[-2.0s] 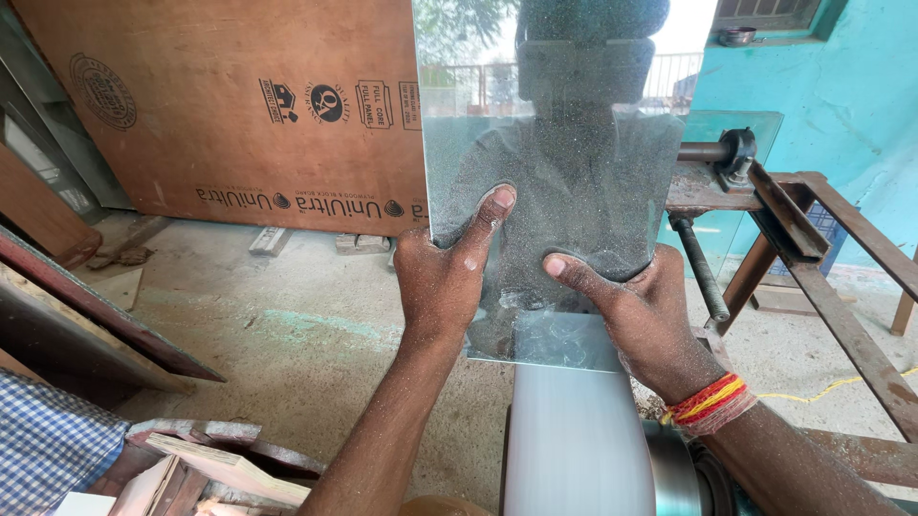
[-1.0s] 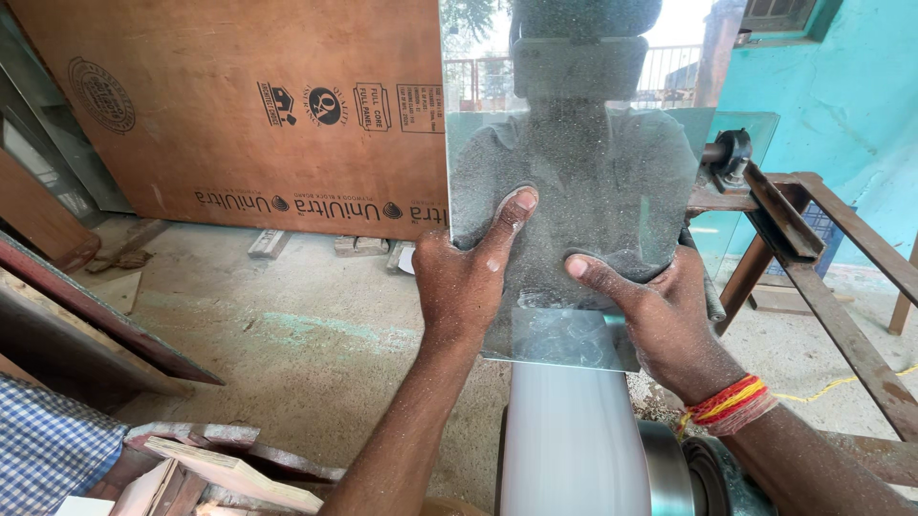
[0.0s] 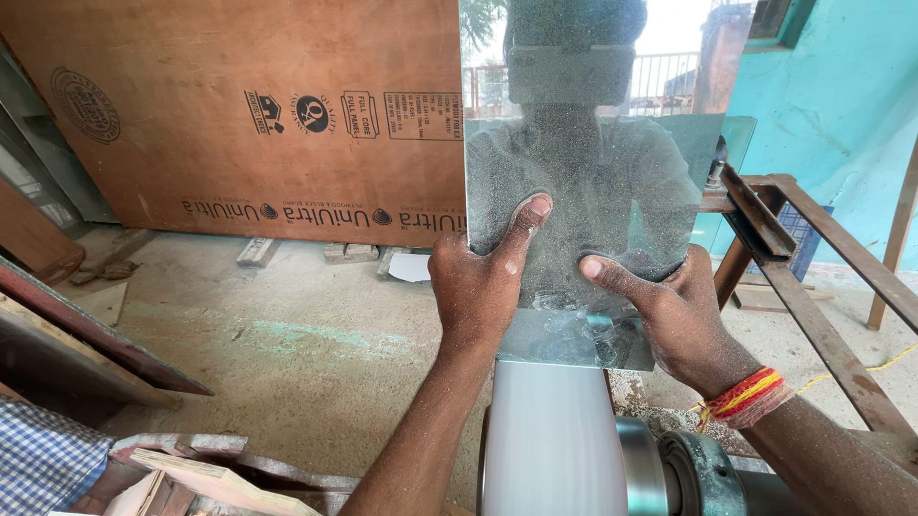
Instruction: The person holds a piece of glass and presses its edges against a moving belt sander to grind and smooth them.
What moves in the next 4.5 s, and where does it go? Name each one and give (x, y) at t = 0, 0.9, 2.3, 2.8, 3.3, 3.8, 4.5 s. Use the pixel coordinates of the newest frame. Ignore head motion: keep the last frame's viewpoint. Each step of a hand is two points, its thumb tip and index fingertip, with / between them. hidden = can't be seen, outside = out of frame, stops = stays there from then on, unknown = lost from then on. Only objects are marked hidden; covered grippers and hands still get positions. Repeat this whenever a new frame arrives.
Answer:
dusty glass panel with cut corners: (591, 166) (544, 167) (529, 164) (527, 163) (525, 164) (542, 162) (597, 161)
left hand: (544, 210)/(524, 237) (498, 211)/(491, 232) (484, 205)/(472, 221) (484, 205)/(472, 238) (481, 203)/(470, 213) (501, 208)/(483, 250) (554, 206)/(533, 241)
right hand: (588, 273)/(593, 249) (550, 272)/(553, 252) (533, 269)/(538, 257) (532, 269)/(537, 257) (531, 267)/(542, 254) (550, 267)/(555, 252) (602, 267)/(598, 256)

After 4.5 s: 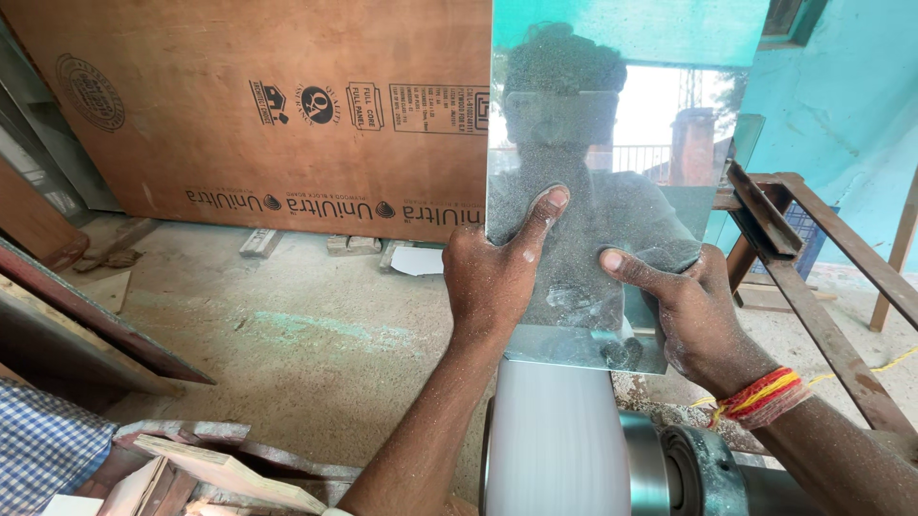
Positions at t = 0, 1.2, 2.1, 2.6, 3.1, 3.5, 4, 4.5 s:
dusty glass panel with cut corners: (607, 156) (598, 163) (535, 159) (526, 155) (557, 154) (585, 154) (604, 155) (600, 161)
left hand: (564, 201)/(541, 236) (547, 206)/(534, 233) (489, 200)/(479, 210) (484, 195)/(465, 243) (513, 197)/(492, 249) (537, 193)/(516, 241) (555, 198)/(528, 252) (543, 204)/(532, 232)
right hand: (609, 263)/(605, 252) (599, 264)/(602, 241) (546, 260)/(555, 238) (536, 256)/(539, 245) (565, 257)/(572, 232) (589, 259)/(590, 245) (609, 257)/(616, 241) (601, 260)/(606, 233)

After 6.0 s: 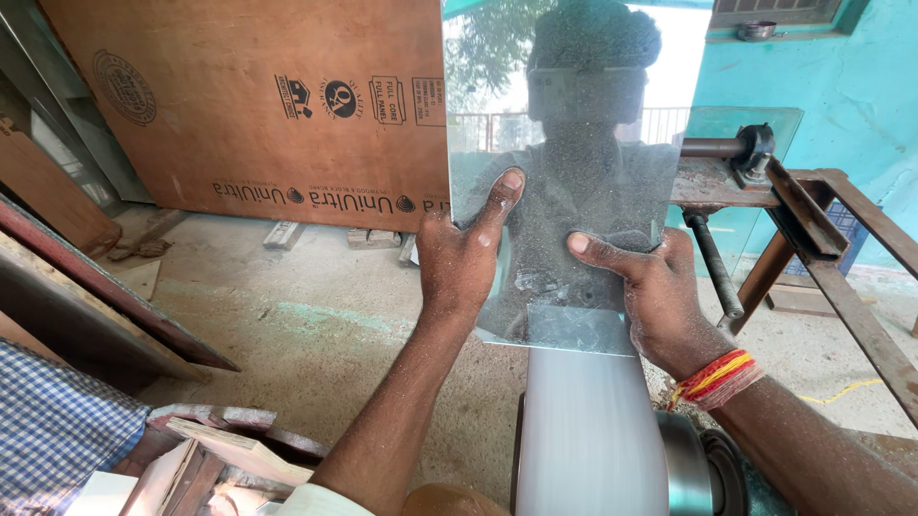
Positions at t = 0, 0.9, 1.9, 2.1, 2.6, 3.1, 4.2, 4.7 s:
dusty glass panel with cut corners: (567, 143) (645, 143) (570, 155) (589, 149) (649, 142) (599, 94) (461, 117) (461, 116)
left hand: (516, 181)/(504, 219) (594, 184)/(573, 212) (516, 193)/(507, 206) (534, 190)/(520, 220) (594, 189)/(579, 207) (548, 151)/(534, 185) (474, 182)/(462, 199) (481, 180)/(460, 184)
right hand: (575, 246)/(576, 233) (647, 251)/(647, 220) (580, 253)/(578, 241) (599, 247)/(601, 220) (658, 247)/(651, 231) (661, 190)/(682, 185) (568, 226)/(612, 229) (572, 227)/(617, 220)

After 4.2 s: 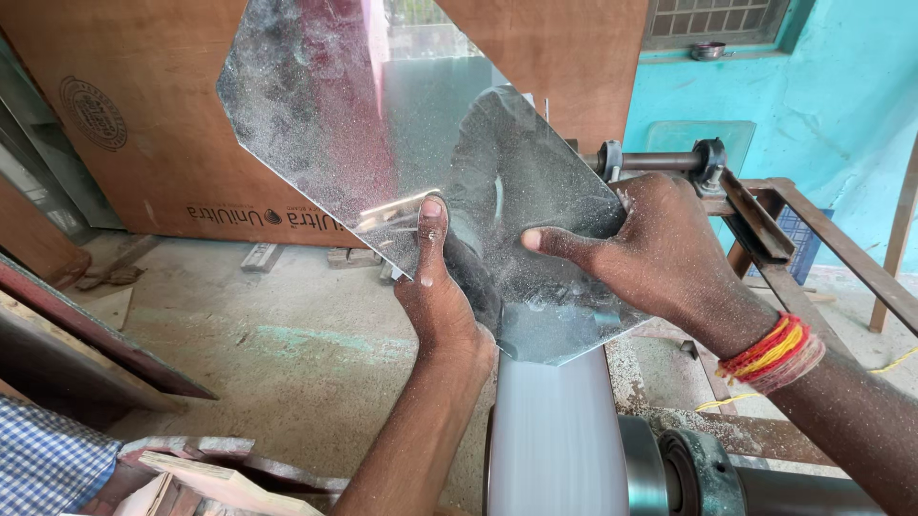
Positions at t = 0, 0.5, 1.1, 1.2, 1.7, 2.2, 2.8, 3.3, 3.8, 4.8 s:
dusty glass panel with cut corners: (423, 143) (423, 143) (423, 146) (424, 146) (423, 149) (407, 156) (366, 190) (350, 206) (331, 226) (336, 233)
left hand: (437, 205)/(432, 220) (443, 203)/(428, 205) (442, 207)/(429, 220) (443, 207)/(431, 216) (442, 205)/(436, 210) (425, 213)/(437, 220) (361, 225)/(402, 226) (349, 245)/(392, 237) (329, 265)/(372, 242) (331, 270)/(373, 252)
right hand: (528, 245)/(571, 246) (531, 246)/(576, 237) (534, 249)/(590, 253) (535, 249)/(588, 253) (531, 251)/(579, 236) (524, 256)/(590, 258) (470, 251)/(525, 199) (451, 263)/(498, 202) (427, 273)/(464, 203) (421, 276)/(472, 217)

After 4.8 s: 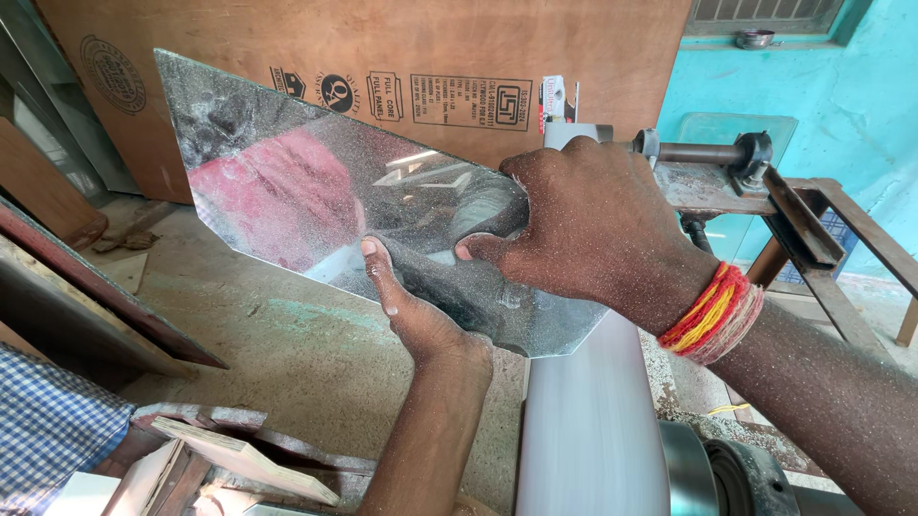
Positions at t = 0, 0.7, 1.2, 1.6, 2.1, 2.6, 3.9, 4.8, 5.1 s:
dusty glass panel with cut corners: (373, 208) (379, 214) (372, 216) (365, 219) (361, 220) (354, 224) (358, 217) (358, 212) (366, 209)
left hand: (366, 246)/(404, 230) (370, 249)/(407, 237) (368, 255)/(402, 256) (360, 258)/(400, 249) (355, 259)/(396, 244) (350, 265)/(389, 245) (352, 257)/(388, 247) (354, 253)/(387, 248) (357, 249)/(393, 248)
right hand: (463, 256)/(518, 197) (469, 257)/(511, 188) (463, 262)/(512, 198) (461, 264)/(501, 200) (458, 265)/(503, 213) (450, 271)/(490, 212) (453, 268)/(503, 216) (453, 265)/(511, 212) (456, 262)/(514, 209)

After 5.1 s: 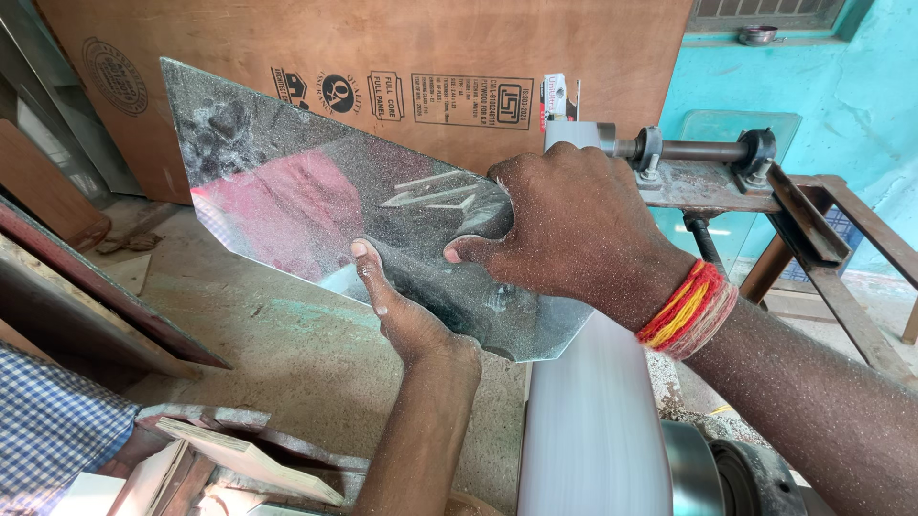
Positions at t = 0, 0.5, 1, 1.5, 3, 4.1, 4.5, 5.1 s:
dusty glass panel with cut corners: (366, 209) (371, 211) (378, 213) (384, 212) (347, 225) (347, 223) (365, 221) (382, 218)
left hand: (357, 250)/(394, 248) (361, 247)/(396, 255) (365, 247)/(402, 251) (376, 246)/(408, 256) (351, 270)/(388, 241) (344, 267)/(389, 243) (354, 259)/(396, 248) (371, 253)/(405, 268)
right hand: (457, 261)/(514, 208) (454, 263)/(507, 197) (461, 260)/(504, 190) (469, 260)/(520, 197) (462, 272)/(506, 205) (452, 273)/(504, 213) (455, 267)/(503, 192) (461, 257)/(519, 184)

